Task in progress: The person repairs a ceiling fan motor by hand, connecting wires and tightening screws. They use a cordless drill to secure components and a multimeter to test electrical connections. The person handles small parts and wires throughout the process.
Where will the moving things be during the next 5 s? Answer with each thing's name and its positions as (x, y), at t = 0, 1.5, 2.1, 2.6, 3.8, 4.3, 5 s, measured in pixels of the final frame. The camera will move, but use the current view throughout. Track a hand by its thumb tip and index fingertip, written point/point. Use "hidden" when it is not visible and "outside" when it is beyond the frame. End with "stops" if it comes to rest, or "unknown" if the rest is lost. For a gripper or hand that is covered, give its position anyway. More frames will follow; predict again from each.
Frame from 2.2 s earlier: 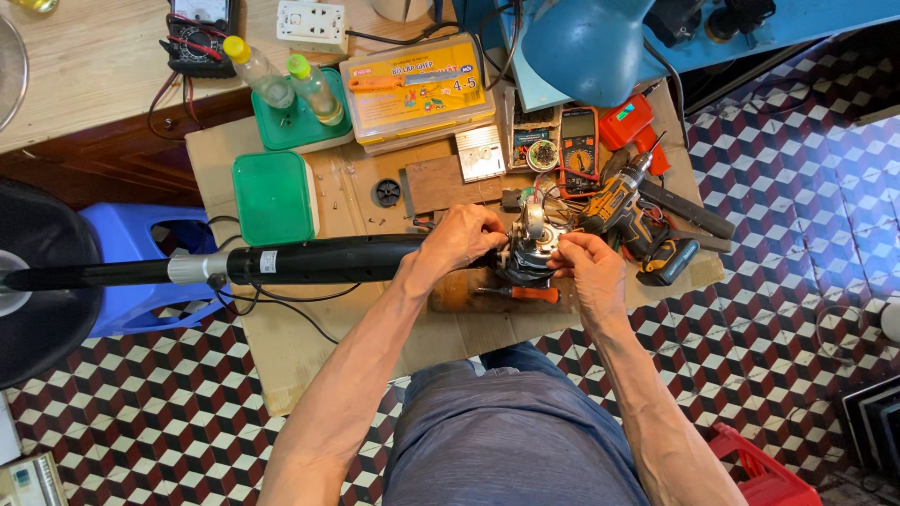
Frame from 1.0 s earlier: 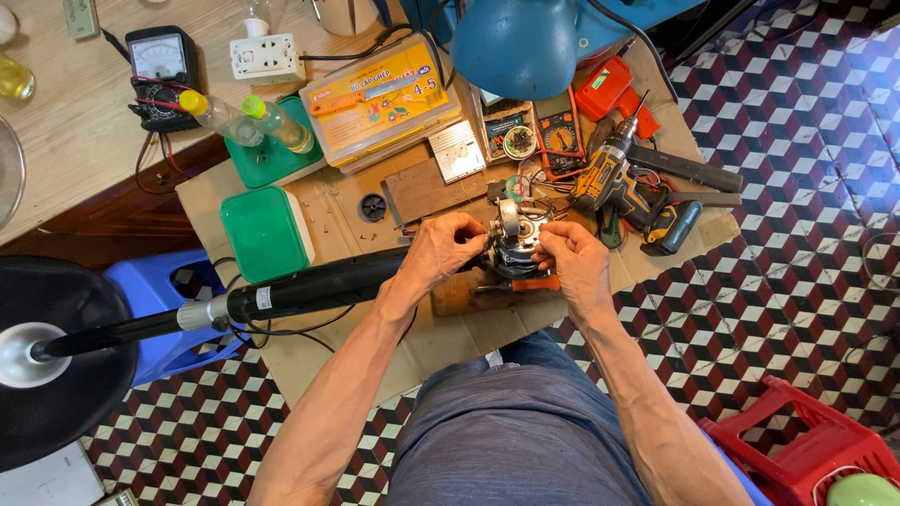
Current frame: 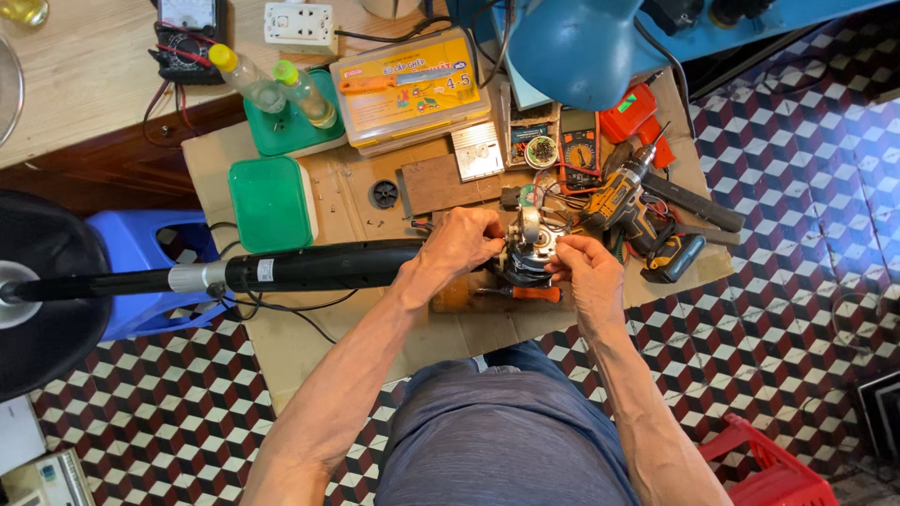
left hand: (498, 240)/(499, 234) (498, 245)/(496, 237) (504, 243)/(503, 236) (503, 242)/(504, 233) (494, 231)/(493, 219) (493, 224)/(496, 208) (489, 215)/(492, 202)
right hand: (565, 246)/(558, 242) (567, 248)/(560, 243) (568, 246)/(559, 242) (569, 243)/(561, 240) (547, 238)/(543, 230) (512, 215)/(509, 207) (517, 205)/(509, 197)

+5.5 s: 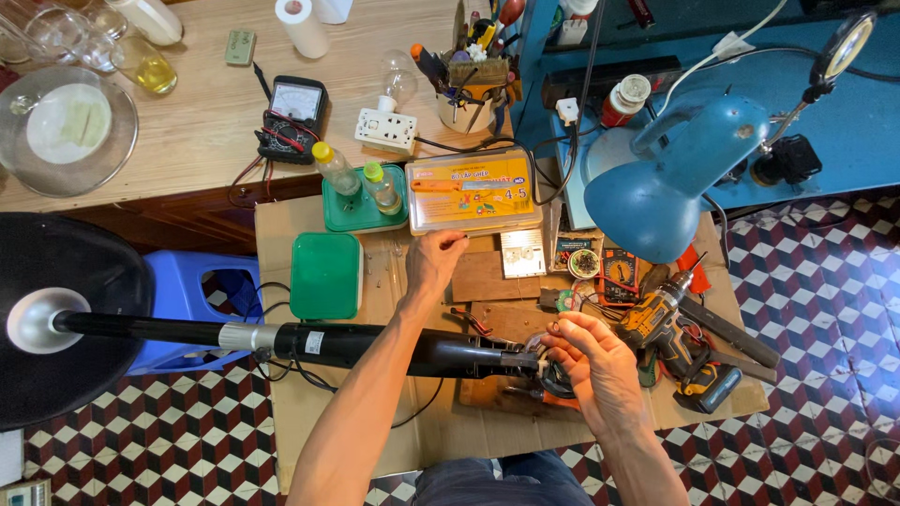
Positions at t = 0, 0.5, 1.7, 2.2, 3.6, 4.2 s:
small metal washer: hidden hidden hidden (541, 296) (560, 254) (554, 259)
left hand: (468, 239)/(463, 234) (504, 254)/(505, 249) (522, 327)/(528, 319) (529, 299)/(538, 287) (555, 254)/(554, 261) (549, 260)/(549, 268)
right hand: (570, 327)/(567, 317) (618, 334)/(610, 327) (548, 321)/(545, 319) (557, 295)/(554, 291) (574, 253)/(563, 257) (567, 257)/(560, 263)

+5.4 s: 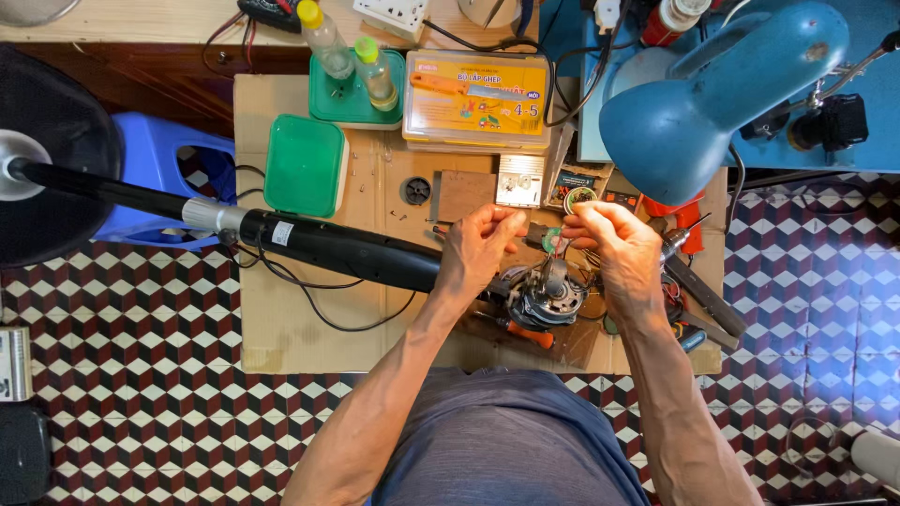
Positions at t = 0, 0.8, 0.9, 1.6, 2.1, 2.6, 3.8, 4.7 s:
metal fan motor: (546, 297) (546, 297) (546, 297) (545, 299) (546, 288) (531, 286) (547, 290) (567, 278)
left hand: (517, 219)/(518, 222) (519, 277)/(531, 297) (521, 277)/(531, 300) (520, 296)/(519, 274) (522, 284)/(517, 269) (521, 274)/(520, 255) (533, 310)/(529, 305) (540, 311)/(531, 299)
right hand: (588, 211)/(577, 208) (538, 289)/(537, 271) (536, 291)/(536, 276) (590, 285)/(591, 280) (561, 259)/(561, 255) (535, 271)/(539, 262) (549, 274)/(553, 264) (538, 262)/(528, 255)

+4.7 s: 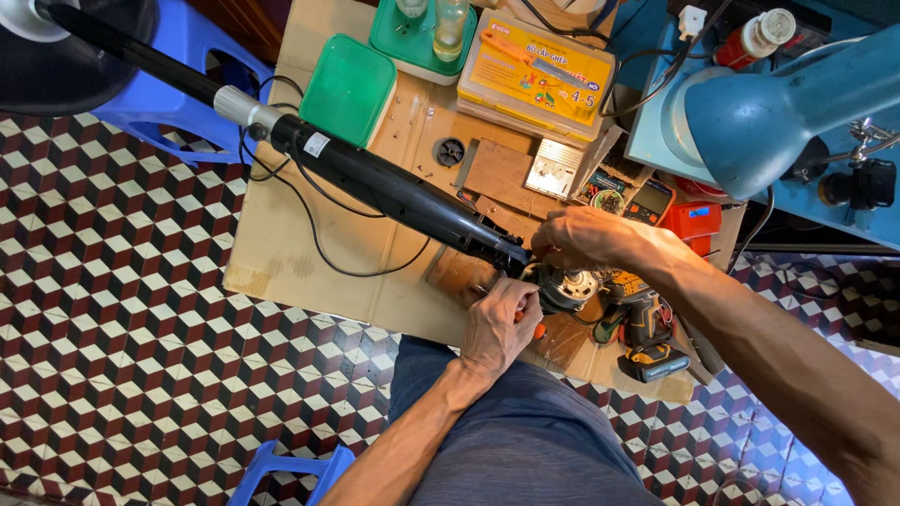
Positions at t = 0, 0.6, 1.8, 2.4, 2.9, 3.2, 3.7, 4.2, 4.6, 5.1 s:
metal fan motor: (567, 282) (566, 287) (567, 286) (562, 285) (568, 283) (561, 289) (558, 295) stops
left hand: (536, 304)/(531, 289) (538, 303)/(532, 289) (540, 285)/(534, 279) (537, 284)/(529, 277) (525, 278)/(520, 274) (532, 245)/(525, 242) (532, 258)/(528, 254) (526, 258)/(522, 254) stops
right hand: (544, 260)/(535, 253) (546, 257)/(555, 254) (562, 256)/(553, 243) (557, 240)/(552, 239) (532, 316)/(539, 292) (523, 307)/(529, 291) (520, 291)/(531, 289) (516, 290)/(523, 287) (513, 286)/(517, 291) (519, 276)/(510, 294)

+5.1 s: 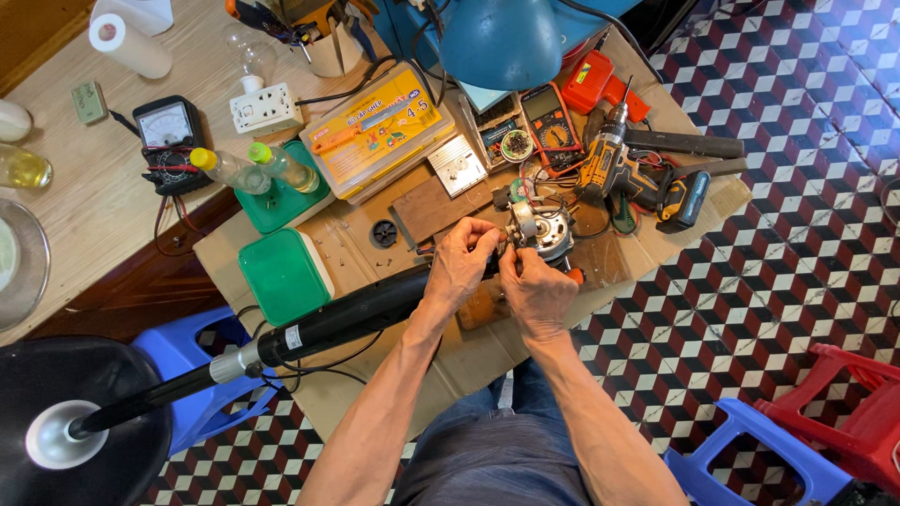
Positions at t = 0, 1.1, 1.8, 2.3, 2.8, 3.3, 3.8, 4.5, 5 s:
metal fan motor: (541, 233) (536, 234) (527, 248) (526, 239) (545, 221) stops
left hand: (493, 232)/(493, 231) (489, 236)/(489, 236) (495, 233)/(493, 234) (488, 231)/(484, 229) (513, 230)/(506, 233) (504, 229)/(499, 231) (505, 225)/(499, 229) (506, 226)/(502, 226) (516, 228)/(507, 225)
right hand: (508, 248)/(517, 265) (504, 252)/(511, 268) (529, 257)/(536, 244) (523, 250)/(501, 195) (539, 225)/(515, 181) (536, 215)/(519, 180) (535, 209)/(521, 181) (549, 233)/(529, 175) (553, 252)/(529, 199)

